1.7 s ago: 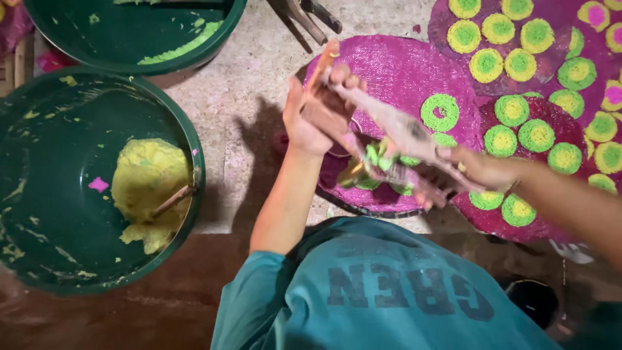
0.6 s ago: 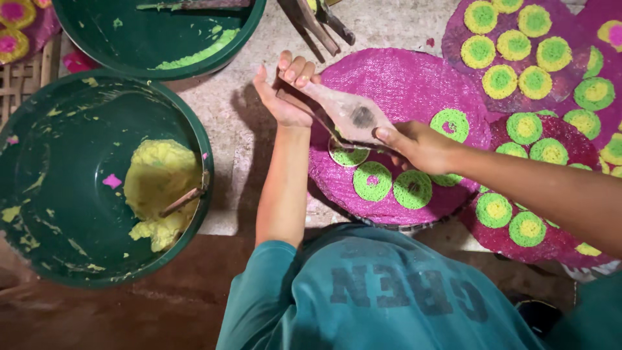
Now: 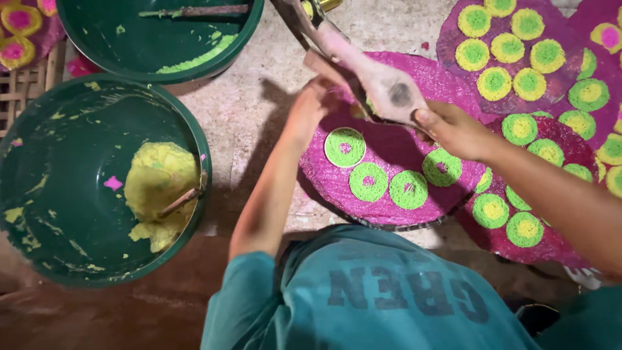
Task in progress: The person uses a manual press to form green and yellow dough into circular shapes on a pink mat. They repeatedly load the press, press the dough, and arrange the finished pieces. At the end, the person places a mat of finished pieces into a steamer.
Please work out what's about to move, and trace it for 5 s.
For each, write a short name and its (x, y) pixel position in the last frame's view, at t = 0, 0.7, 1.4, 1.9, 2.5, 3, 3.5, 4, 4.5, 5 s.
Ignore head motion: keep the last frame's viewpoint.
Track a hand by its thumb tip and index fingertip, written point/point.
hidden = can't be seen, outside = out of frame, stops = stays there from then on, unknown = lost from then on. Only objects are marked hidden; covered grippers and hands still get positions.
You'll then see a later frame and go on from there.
wooden dough press with brass nozzle and green dough: (381, 89) (448, 88) (354, 92) (361, 82) (377, 87) (496, 102) (520, 161) (417, 331) (206, 284) outside
thin white ring mold: (345, 147) (349, 106) (346, 112) (346, 112) (346, 112) (344, 110) (387, 143) (368, 121) stops
left hand: (327, 80)/(339, 72) (354, 126)/(339, 70) (260, 44)/(291, 56) (273, 42)/(299, 54) (293, 51)/(321, 53) (359, 127)/(334, 80) (411, 178)/(421, 118) (399, 345)/(406, 312) (137, 299)/(151, 245) (18, 170)/(29, 152)
right hand: (418, 112)/(415, 127) (490, 121)/(442, 129) (382, 99)/(394, 128) (385, 93)/(399, 109) (409, 99)/(415, 105) (526, 142)/(479, 147) (514, 208)/(492, 214) outside/(466, 286) (307, 296)/(302, 264) outside

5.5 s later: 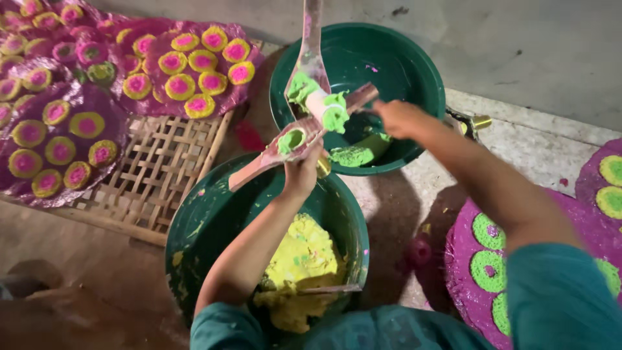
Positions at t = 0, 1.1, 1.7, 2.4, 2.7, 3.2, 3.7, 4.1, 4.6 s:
wooden dough press with brass nozzle and green dough: (306, 122) (308, 105) (331, 178) (300, 214) (259, 194) (287, 188) (207, 176) (342, 242) outside
wooden spatula with green dough: (374, 115) (366, 156) (370, 180) (337, 243) (320, 207) (340, 221) (379, 146) (406, 158) (406, 158)
left hand: (318, 143)/(320, 138) (324, 119)/(313, 109) (340, 199)/(328, 173) (308, 235)/(298, 196) (276, 207)/(263, 194) (287, 201)/(252, 166) (231, 204)/(222, 187) (330, 286)/(350, 256) outside/(400, 331)
right hand: (390, 121)/(381, 112) (390, 160)/(369, 156) (407, 188)/(390, 177) (376, 260)/(348, 238) (360, 240)/(342, 210) (375, 240)/(351, 224) (424, 166)/(405, 143) (399, 224)/(328, 177) outside

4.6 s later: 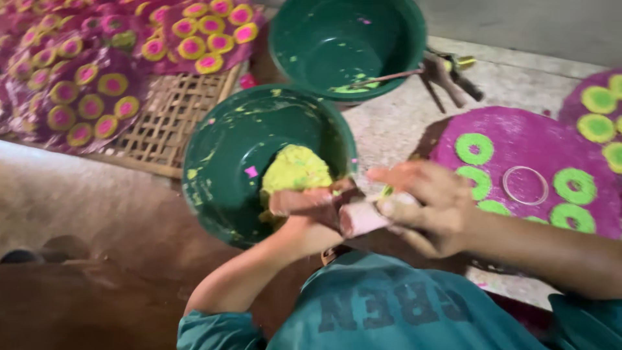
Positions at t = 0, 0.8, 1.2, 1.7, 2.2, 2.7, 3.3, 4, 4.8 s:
wooden dough press with brass nozzle and green dough: (352, 212) outside outside (599, 206) (571, 197) (558, 184) (591, 177) outside outside
thin white ring mold: (525, 185) (526, 210) (533, 213) stops
left hand: (353, 217)/(371, 197) (506, 222)/(521, 213) (552, 197)/(533, 160) (513, 138)/(532, 139) (487, 140)/(502, 141) (487, 122)/(501, 127) (515, 119)/(543, 123) (528, 235)/(552, 209) (420, 39)/(436, 34)
right hand: (386, 222)/(380, 203) outside outside outside/(616, 256) (621, 218)/(616, 269) (599, 208)/(574, 222) outside/(607, 205) outside outside

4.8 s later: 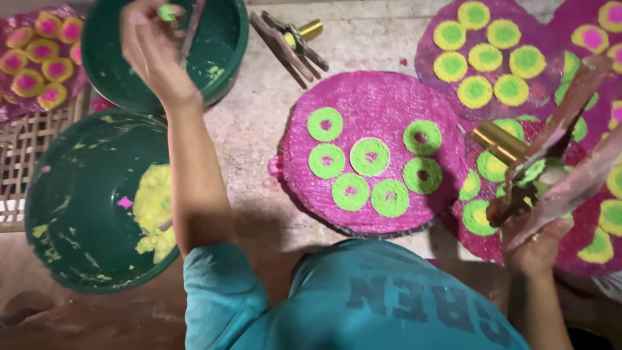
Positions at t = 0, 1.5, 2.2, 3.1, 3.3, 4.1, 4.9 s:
wooden dough press with brass nozzle and green dough: (549, 173) (546, 170) (468, 147) (480, 154) (471, 150) (330, 99) (311, 93)
thin white ring mold: (369, 157) (369, 157) (369, 157) (313, 129) (311, 122) (317, 124) (317, 124)
left hand: (136, 22)/(159, 11) (323, 89)/(316, 77) (322, 206)/(332, 196) (322, 151)/(290, 100) (319, 141)/(288, 94) (236, 63)/(264, 67) (227, 63)/(252, 69)
right hand: (573, 224)/(520, 187) (553, 223)/(498, 206) (492, 191)/(439, 179) (495, 202)/(448, 186) (492, 196)/(443, 188) (363, 94)/(377, 132) (333, 96)/(343, 99)

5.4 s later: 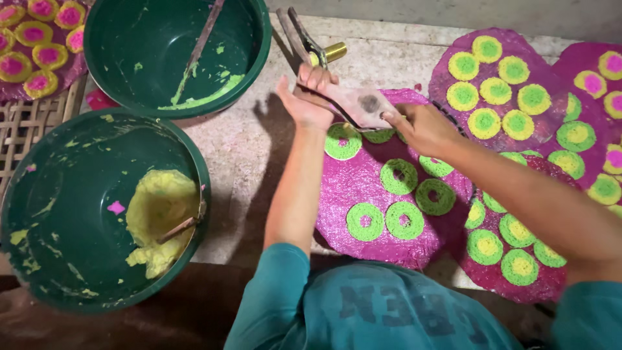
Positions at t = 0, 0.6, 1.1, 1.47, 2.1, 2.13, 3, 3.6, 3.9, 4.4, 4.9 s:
wooden dough press with brass nozzle and green dough: (360, 107) (423, 115) (475, 149) (489, 159) (491, 166) (492, 168) (496, 183) (502, 191) (508, 189) (429, 321) (387, 267)
thin white ring mold: (342, 141) (342, 141) (342, 141) (342, 141) (342, 141) (342, 141) (340, 143) (353, 178) (356, 168) stops
left hand: (282, 76)/(305, 79) (351, 163)/(342, 114) (368, 155)/(360, 128) (361, 132)/(362, 130) (271, 84)/(271, 89) (258, 80)/(256, 84) (344, 165)/(337, 114) (358, 203)/(353, 149) (354, 188)/(343, 153) (403, 329)/(418, 296) (323, 251)/(329, 233)
right hand: (385, 113)/(392, 117) (454, 151)/(424, 157) (496, 192)/(457, 196) (507, 202)/(467, 201) (505, 207)/(468, 207) (506, 208)/(469, 206) (507, 224)/(471, 220) (515, 231)/(476, 226) (514, 238)/(478, 232) (469, 332)/(460, 274) (506, 306)/(516, 282)

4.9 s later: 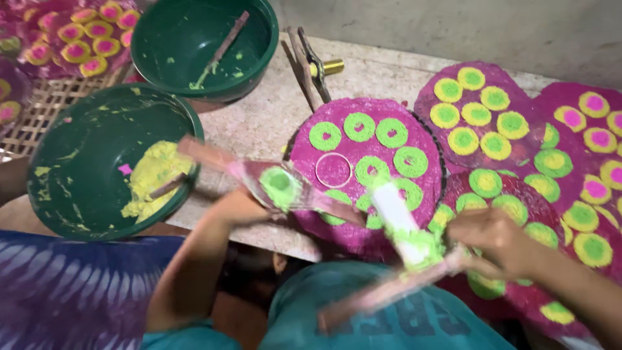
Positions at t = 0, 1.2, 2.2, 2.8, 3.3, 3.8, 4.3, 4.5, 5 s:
wooden dough press with brass nozzle and green dough: (345, 228) (132, 4) (133, 18) (138, 21) (123, 7) (185, 31) (215, 44) (232, 39) (232, 44)
wooden spatula with green dough: (222, 50) hidden (245, 38) (232, 65) (192, 58) (258, 52) (301, 74) (273, 91) (272, 102)
left hand: (291, 212)/(300, 199) (151, 33)/(151, 33) (150, 24)/(125, 8) (155, 29)/(130, 12) (141, 18)/(115, 1) (200, 47)/(187, 6) (233, 65)/(226, 45) (244, 62)/(231, 31) (238, 65)/(220, 24)
right hand: (445, 265)/(459, 249) (234, 8)/outside (246, 27)/(249, 26) (235, 62)/(237, 63) (190, 49)/(188, 51) (258, 42)/(249, 36) (313, 81)/(307, 62) (281, 109)/(274, 80) (276, 107)/(276, 94)

